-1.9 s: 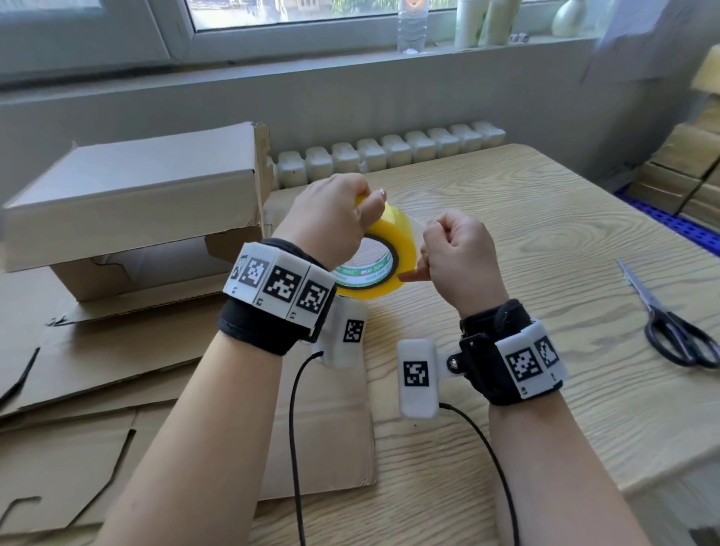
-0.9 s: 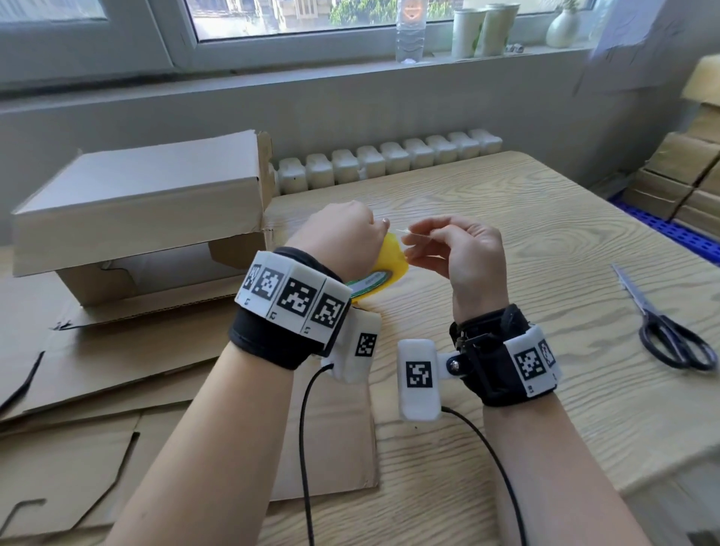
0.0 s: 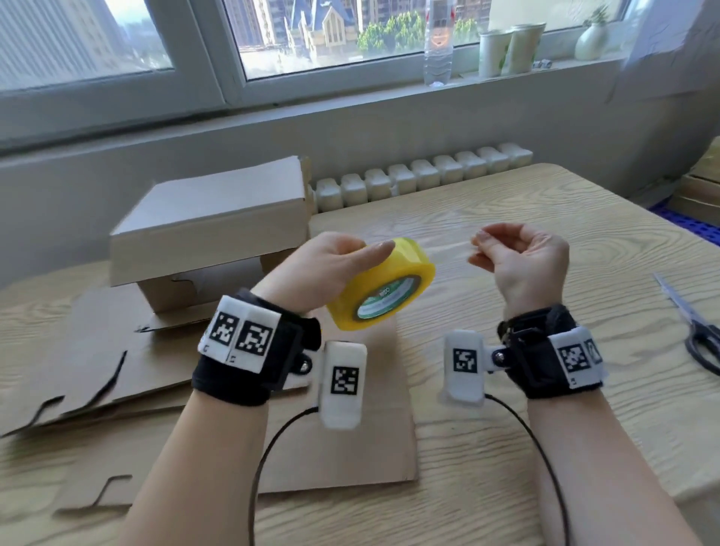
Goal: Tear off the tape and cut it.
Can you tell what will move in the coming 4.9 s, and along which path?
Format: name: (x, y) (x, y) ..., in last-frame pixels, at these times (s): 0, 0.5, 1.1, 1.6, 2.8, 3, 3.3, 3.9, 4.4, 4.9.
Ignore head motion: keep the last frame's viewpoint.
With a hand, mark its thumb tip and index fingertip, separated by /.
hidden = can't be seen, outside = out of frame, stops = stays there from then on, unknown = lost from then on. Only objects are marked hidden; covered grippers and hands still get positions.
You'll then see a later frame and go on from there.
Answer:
yellow tape roll: (381, 285) (342, 328) (344, 341) (249, 327) (280, 345) (251, 343) (296, 346) (310, 343) (306, 345) (300, 341)
black-handled scissors: (695, 324) (695, 324) (695, 324) (695, 324) (695, 324) (695, 324) (695, 324) (689, 308) (599, 325) (496, 291)
left hand: (395, 240)/(378, 278) (341, 271)/(333, 278) (382, 274)/(324, 306) (374, 264)/(329, 276) (276, 276)/(287, 270) (229, 272)/(256, 273) (284, 274)/(303, 276) (303, 274)/(321, 279) (295, 274)/(315, 281) (288, 270)/(309, 280)
right hand: (474, 235)/(482, 233) (428, 225)/(434, 222) (507, 274)/(513, 275) (549, 289)/(551, 291) (595, 340)/(602, 342) (608, 339)/(610, 338) (628, 359)/(651, 335) (718, 351)/(713, 344) (604, 327)/(647, 352) (495, 304)/(503, 303)

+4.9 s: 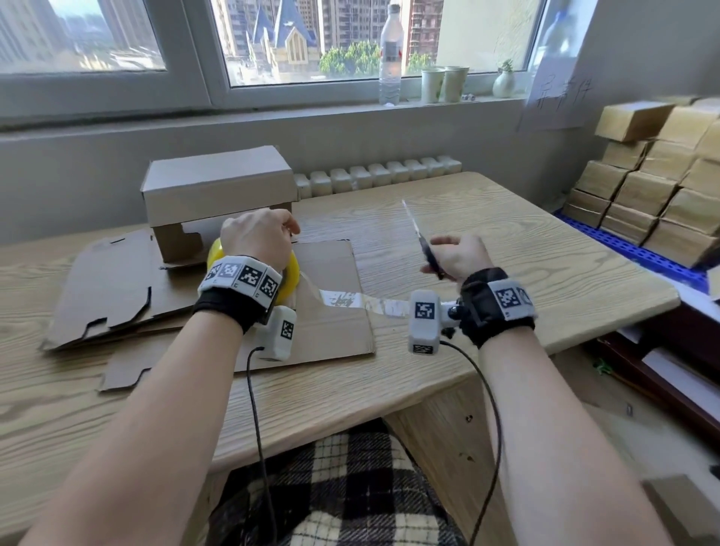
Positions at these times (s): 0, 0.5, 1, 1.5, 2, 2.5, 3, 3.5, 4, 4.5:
yellow tape roll: (287, 271) (282, 270) (276, 272) (276, 271) (277, 271) (266, 279) (123, 243) (51, 320) (54, 311) (70, 324)
black-handled scissors: (425, 245) (336, 262) (318, 297) (296, 302) (294, 299) (310, 290) (254, 286) (215, 314) (165, 342) (151, 348)
strip of clear tape: hidden hidden hidden hidden hidden (413, 308) (304, 265) (349, 324) stops
left hand: (281, 217)/(294, 228) (275, 212)/(290, 222) (278, 218)/(292, 229) (275, 215)/(284, 218) (273, 213)/(283, 221) (274, 254)/(257, 239) (133, 254)/(101, 233) (143, 320)/(125, 292) (159, 307)/(154, 293) (183, 302)/(183, 292)
right hand: (422, 246)/(428, 249) (344, 246)/(318, 280) (307, 272)/(305, 310) (286, 280)/(288, 310) (278, 288)/(282, 306) (294, 274)/(296, 290) (244, 275)/(244, 282) (208, 304)/(212, 311) (177, 356)/(173, 366) (179, 345)/(166, 344)

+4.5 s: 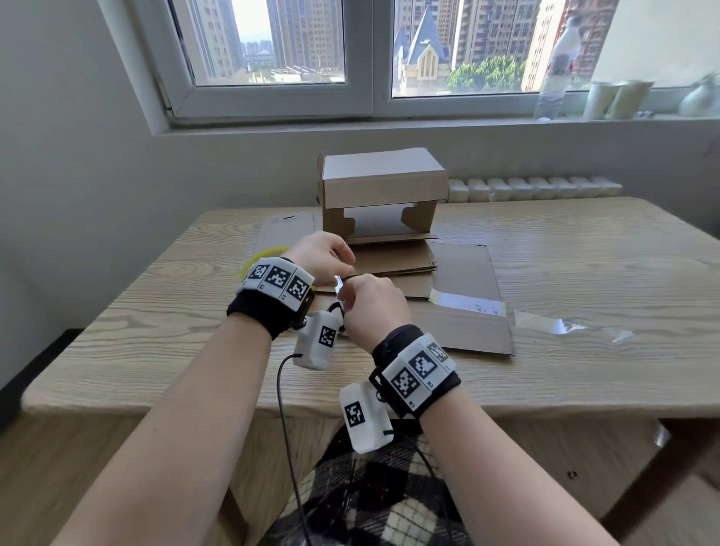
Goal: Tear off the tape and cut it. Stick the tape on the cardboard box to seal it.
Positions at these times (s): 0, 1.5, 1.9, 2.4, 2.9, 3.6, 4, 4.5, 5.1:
black-handled scissors: (339, 298) (344, 284) stops
strip of clear tape: (529, 321) (613, 249) (591, 190) (428, 154) (399, 118) (396, 143) (400, 144) (414, 143) (400, 137)
left hand: (352, 270)/(353, 262) (547, 208)/(567, 199) (487, 136)/(518, 127) (384, 119)/(407, 113) (366, 81)/(386, 66) (298, 156)/(322, 157) (322, 167)/(324, 163) (335, 146)/(334, 159) (323, 153)/(330, 166)
right hand: (349, 304)/(338, 301) (564, 312)/(560, 288) (561, 258)/(577, 250) (422, 245)/(410, 235) (403, 240)/(397, 231) (463, 180)/(472, 169) (473, 165)/(455, 162) (437, 168)/(461, 161) (462, 163)/(478, 148)

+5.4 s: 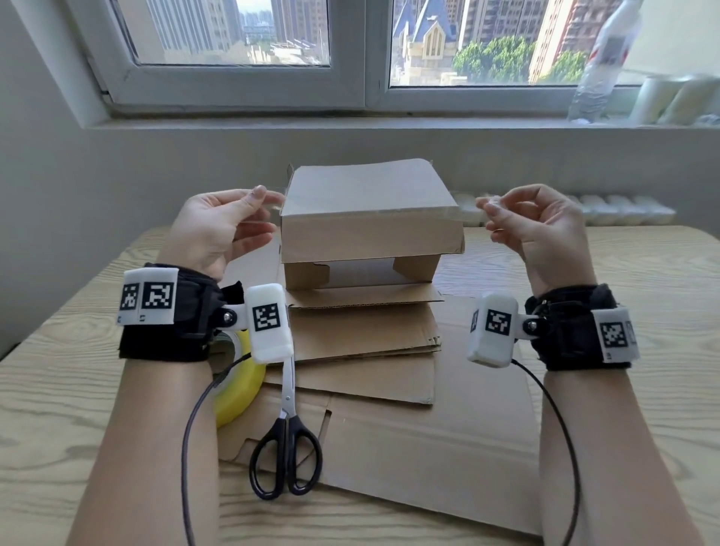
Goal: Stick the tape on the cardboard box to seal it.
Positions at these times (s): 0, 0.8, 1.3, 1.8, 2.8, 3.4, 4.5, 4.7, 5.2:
folded cardboard box: (368, 229) (368, 229) (368, 229) (368, 229) (368, 229) (371, 225) (398, 230) (466, 252) (554, 325)
strip of clear tape: (378, 203) (379, 213) (386, 185) (392, 199) (382, 217) (372, 205) (393, 182) (451, 126) (531, 80)
left hand: (266, 187)/(279, 197) (258, 187)/(270, 206) (256, 179)/(274, 197) (265, 181)/(284, 200) (274, 216)/(273, 217) (300, 244)/(263, 195) (320, 219)/(245, 137) (351, 176)/(253, 89) (398, 79)/outside
right hand: (487, 205)/(502, 202) (511, 196)/(509, 196) (521, 198)/(516, 197) (525, 185)/(530, 201) (523, 197)/(510, 204) (462, 213)/(498, 216) (523, 197)/(517, 198) (646, 167)/(641, 164) outside

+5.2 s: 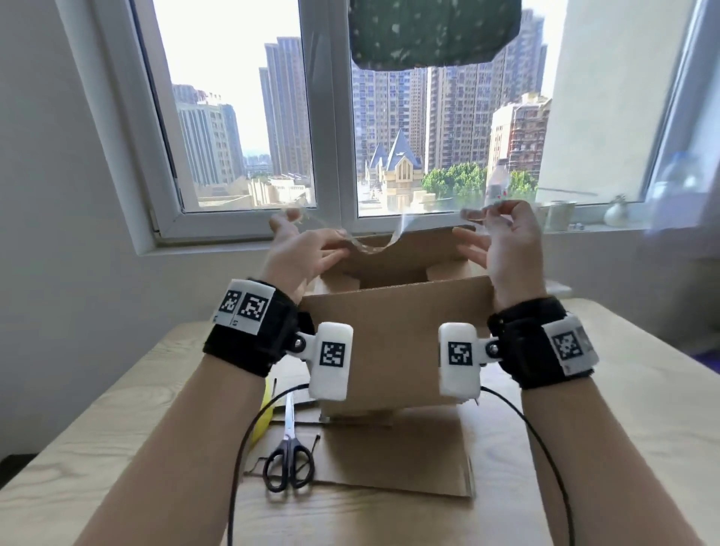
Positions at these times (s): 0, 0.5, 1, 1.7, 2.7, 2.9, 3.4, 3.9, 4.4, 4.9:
folded cardboard box: (396, 323) (384, 323) (388, 332) (413, 336) (479, 400) (466, 397) (461, 397) (465, 395) (475, 398) (480, 398)
strip of clear tape: (388, 239) (396, 236) (405, 255) (427, 264) (478, 339) (457, 317) (445, 324) (475, 329) stops
left hand: (339, 240)/(310, 209) (341, 232)/(299, 208) (367, 289)/(315, 216) (372, 289)/(329, 240) (444, 357)/(385, 291) (441, 356)/(377, 303) (372, 320)/(363, 314) (381, 328)/(386, 338) (431, 351)/(399, 323) (433, 351)/(394, 321)
right hand: (492, 208)/(485, 210) (504, 235)/(502, 234) (508, 233)/(508, 232) (520, 263)/(517, 262) (552, 320)/(584, 316) (523, 302)/(532, 307) (542, 316)/(556, 315) (595, 329)/(611, 323) (558, 334)/(578, 312) (560, 329)/(593, 318)

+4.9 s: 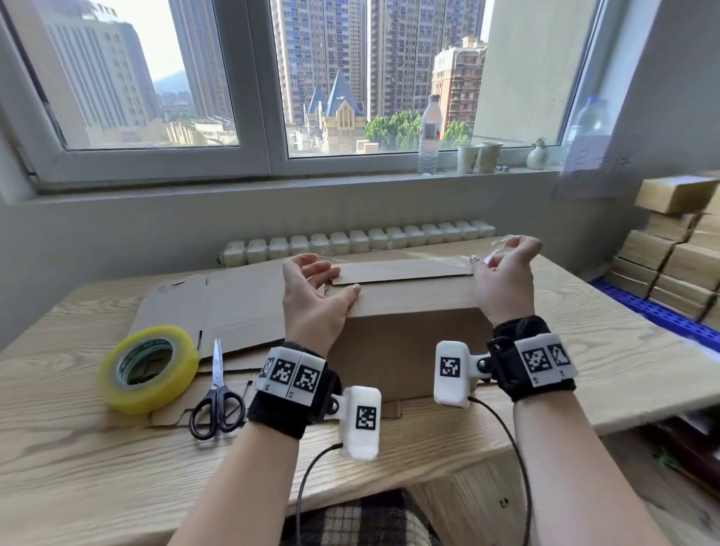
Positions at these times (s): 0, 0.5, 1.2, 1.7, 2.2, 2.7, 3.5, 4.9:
folded cardboard box: (403, 324) (403, 323) (392, 320) (396, 322) (395, 322) (388, 327) stops
strip of clear tape: (405, 262) (406, 263) (400, 271) (402, 278) (401, 276) (385, 279) stops
left hand: (360, 284)/(319, 257) (359, 284)/(322, 243) (359, 289)/(323, 252) (357, 284)/(344, 254) (352, 275)/(331, 250) (309, 259)/(321, 288) (311, 270)/(310, 286) (296, 275)/(304, 272)
right hand: (477, 256)/(505, 244) (490, 254)/(518, 246) (467, 248)/(495, 230) (448, 257)/(481, 234) (458, 259)/(492, 228) (452, 256)/(488, 223) stops

